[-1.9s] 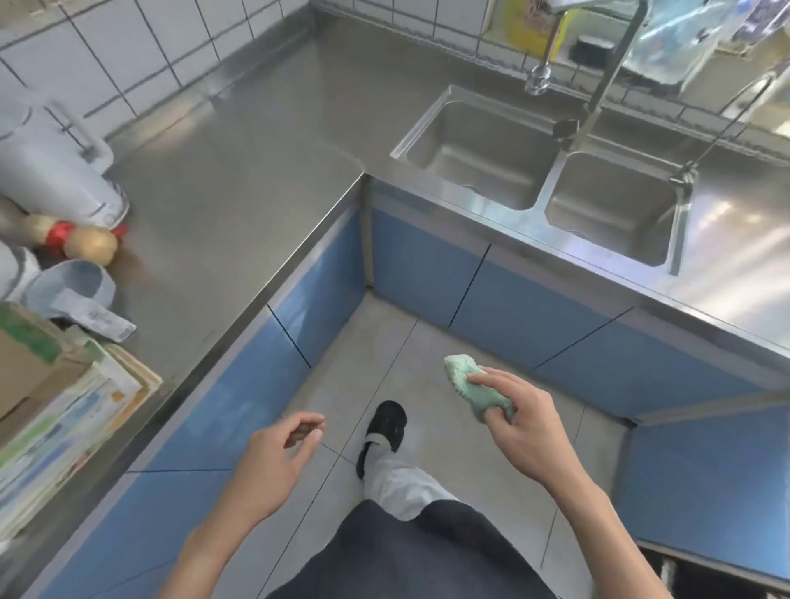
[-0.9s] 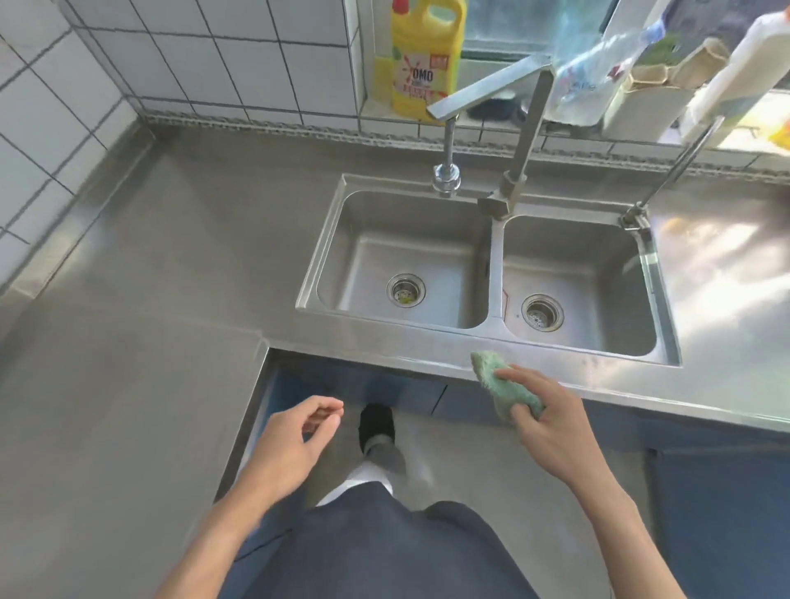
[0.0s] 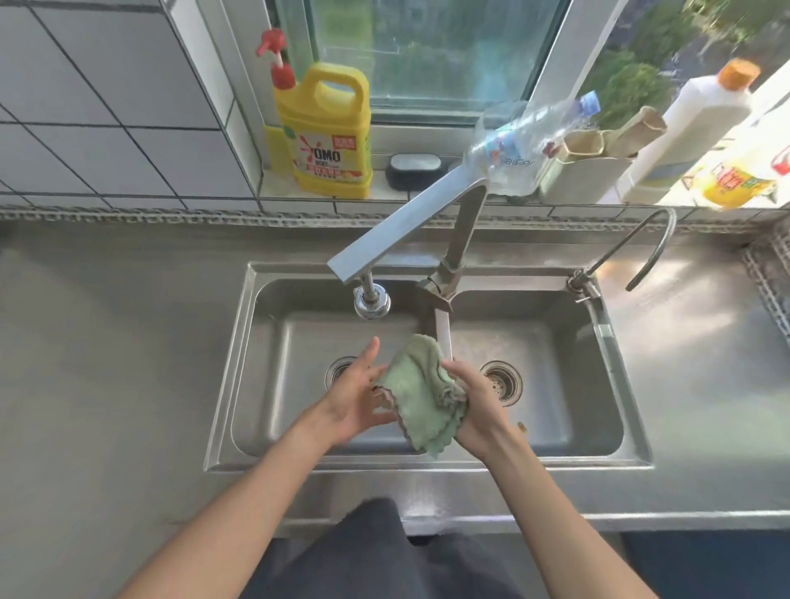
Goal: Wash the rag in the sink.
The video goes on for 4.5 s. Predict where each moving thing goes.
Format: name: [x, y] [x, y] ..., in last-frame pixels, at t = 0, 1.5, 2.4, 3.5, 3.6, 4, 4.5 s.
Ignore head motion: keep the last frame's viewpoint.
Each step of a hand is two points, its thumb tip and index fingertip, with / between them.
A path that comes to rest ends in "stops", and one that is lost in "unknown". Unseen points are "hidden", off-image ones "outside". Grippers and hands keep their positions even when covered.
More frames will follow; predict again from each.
green rag: [423, 393] [368, 350] [382, 352] [377, 345] [372, 341] [352, 343] [349, 334]
metal faucet lever handle: [442, 324] [436, 299] stops
left hand: [383, 341]/[416, 372] [358, 336]/[363, 337] [362, 330]/[378, 338] [332, 321]/[347, 325] [331, 316]/[343, 321] [324, 319]/[335, 330] [311, 302]/[329, 312]
right hand: [435, 367]/[410, 370] [446, 313]/[438, 315] [393, 321]/[382, 342] [399, 314]/[388, 320] [391, 303]/[383, 307] [363, 313]/[368, 324] [376, 314]/[376, 309]

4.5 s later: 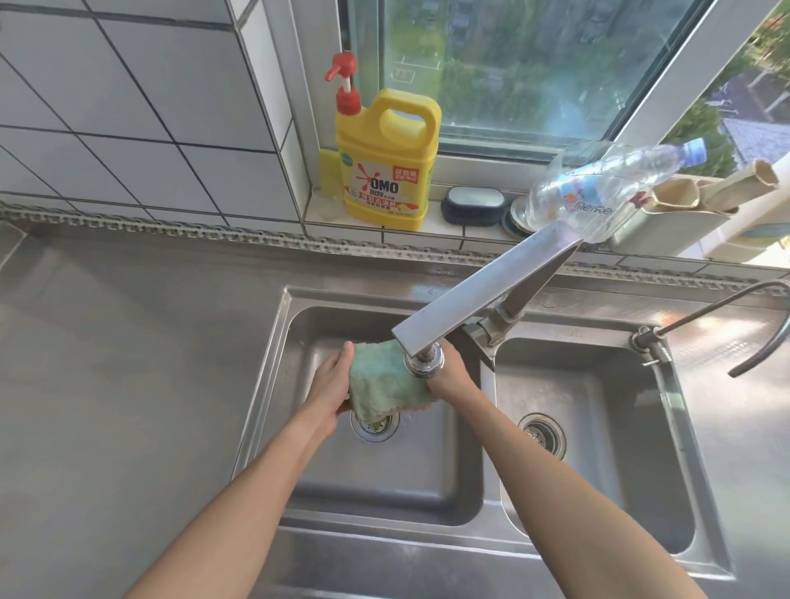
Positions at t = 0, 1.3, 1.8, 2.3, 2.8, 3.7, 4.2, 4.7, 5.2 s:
green rag: [388, 380] [412, 400] [430, 407] [428, 412] [431, 407] [427, 409] [426, 407] [432, 405] [429, 412]
left hand: [349, 342]/[368, 352] [403, 350]/[416, 356] [424, 359]/[425, 367] [427, 364]/[432, 369] [432, 364]/[438, 370] [430, 362]/[432, 368] [430, 363]/[432, 370] [432, 365]/[437, 373] [427, 370]/[435, 394]
right hand: [419, 361]/[419, 354] [408, 356]/[413, 358] [427, 342]/[435, 362] [431, 357]/[434, 374] [433, 349]/[442, 364] [435, 350]/[441, 369] [436, 345]/[441, 364] [442, 336]/[443, 358] [436, 350]/[441, 366]

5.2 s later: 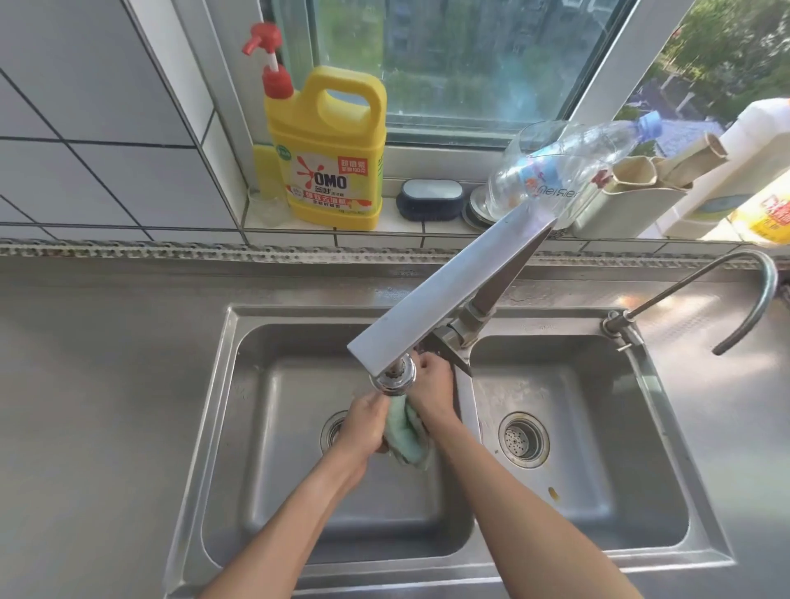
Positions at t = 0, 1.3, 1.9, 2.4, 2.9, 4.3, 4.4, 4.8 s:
green rag: [405, 430] [376, 421] [376, 425] [385, 451] [399, 429] stops
left hand: [399, 383]/[410, 409] [356, 405]/[371, 419] [389, 393]/[375, 391] [382, 398]/[388, 411] [403, 370]/[399, 379] [408, 364]/[404, 375] [411, 370]/[406, 381] [408, 376]/[414, 385]
right hand: [407, 359]/[414, 377] [387, 394]/[380, 394] [397, 388]/[404, 406] [384, 385]/[390, 401] [403, 354]/[411, 377] [404, 346]/[413, 370] [409, 345]/[416, 376] [416, 348]/[420, 378]

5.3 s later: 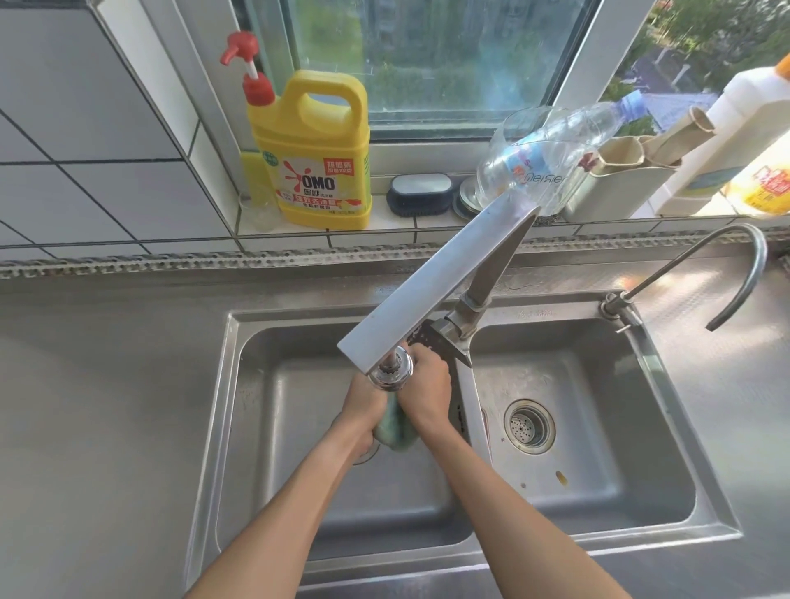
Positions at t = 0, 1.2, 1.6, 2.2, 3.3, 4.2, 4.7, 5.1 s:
green rag: [394, 424] [400, 424] [393, 425] [395, 427] [383, 429] [389, 411] [402, 433] [368, 424]
left hand: [406, 368]/[408, 376] [405, 371]/[410, 379] [396, 374]/[403, 383] [402, 371]/[404, 382] [389, 372]/[391, 386] [356, 394]/[353, 397] [406, 415]/[384, 402] [377, 388]/[376, 382]
right hand: [402, 348]/[410, 376] [408, 348]/[413, 377] [398, 366]/[404, 384] [402, 359]/[407, 379] [388, 380]/[397, 398] [399, 340]/[402, 367] [378, 379]/[379, 389] [398, 378]/[377, 416]

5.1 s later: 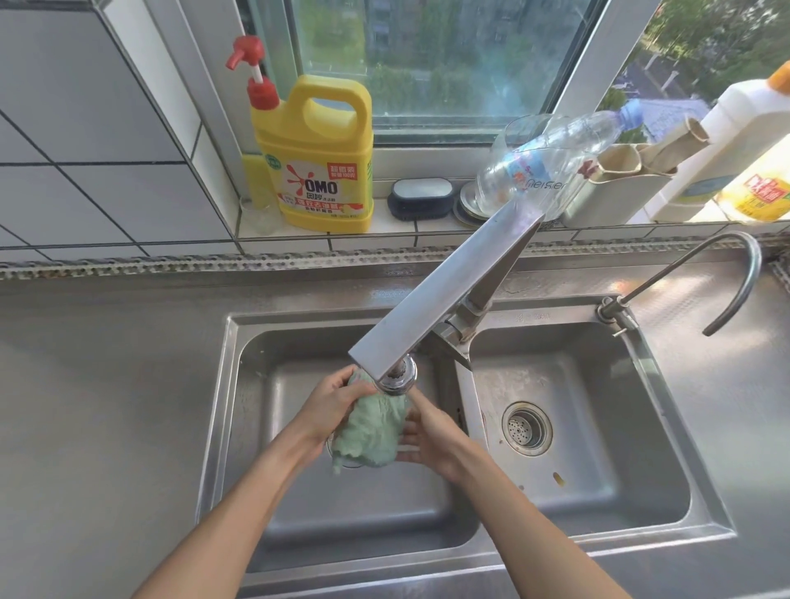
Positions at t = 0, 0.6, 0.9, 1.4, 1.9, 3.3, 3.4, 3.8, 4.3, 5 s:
green rag: [370, 427] [372, 444] [391, 445] [393, 442] [372, 428] [408, 420] [407, 415] [411, 425] [372, 422] [390, 412]
left hand: [380, 391]/[378, 386] [371, 373]/[379, 402] [389, 393]/[395, 410] [402, 377]/[406, 391] [389, 371]/[386, 370] [413, 383]/[418, 390] [390, 391]/[402, 400] [404, 417]/[414, 394] [377, 381]/[377, 392] [360, 355]/[366, 370]
right hand: [401, 381]/[378, 420] [380, 391]/[381, 413] [394, 388]/[399, 396] [397, 381]/[405, 399] [385, 393]/[394, 412] [417, 347]/[426, 370] [414, 346]/[426, 368] [389, 364]/[394, 389] [397, 391]/[379, 405] [407, 370]/[399, 370]

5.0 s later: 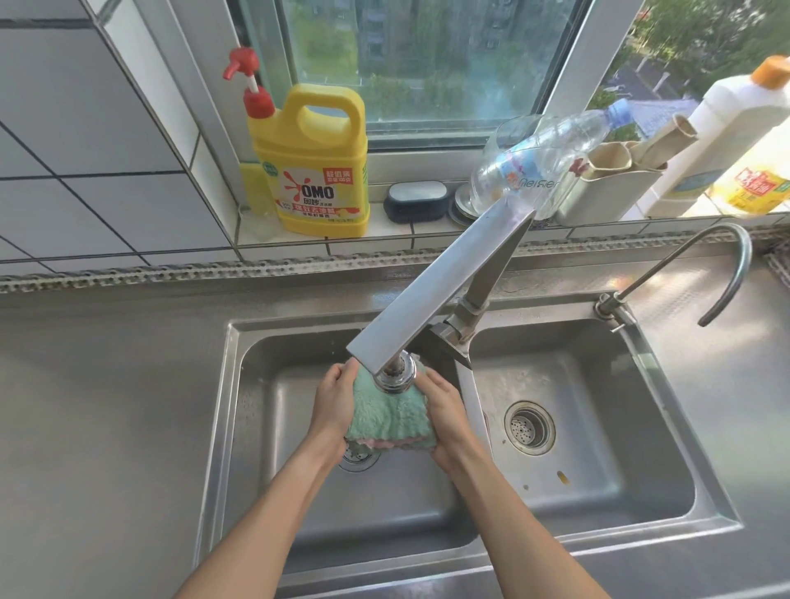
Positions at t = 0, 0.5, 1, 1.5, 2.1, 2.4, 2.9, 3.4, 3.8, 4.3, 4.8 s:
green rag: [390, 413] [385, 427] [403, 424] [405, 425] [390, 430] [384, 434] [382, 432] [400, 440] [360, 448] [338, 478] [340, 482]
left hand: [359, 356]/[365, 372] [390, 378]/[388, 386] [402, 363]/[401, 371] [410, 369]/[407, 376] [382, 354]/[389, 364] [388, 370]/[390, 377] [371, 375]/[401, 400] [410, 393]/[418, 409] [349, 397]/[366, 420] [321, 423]/[354, 449] [321, 409]/[357, 441]
right hand: [406, 370]/[399, 371] [382, 363]/[390, 371] [404, 345]/[407, 365] [415, 349]/[411, 368] [390, 370]/[391, 374] [392, 382]/[391, 388] [387, 379]/[384, 392] [415, 377]/[425, 395] [430, 379]/[451, 397] [470, 353]/[474, 354] [431, 409]/[438, 429]

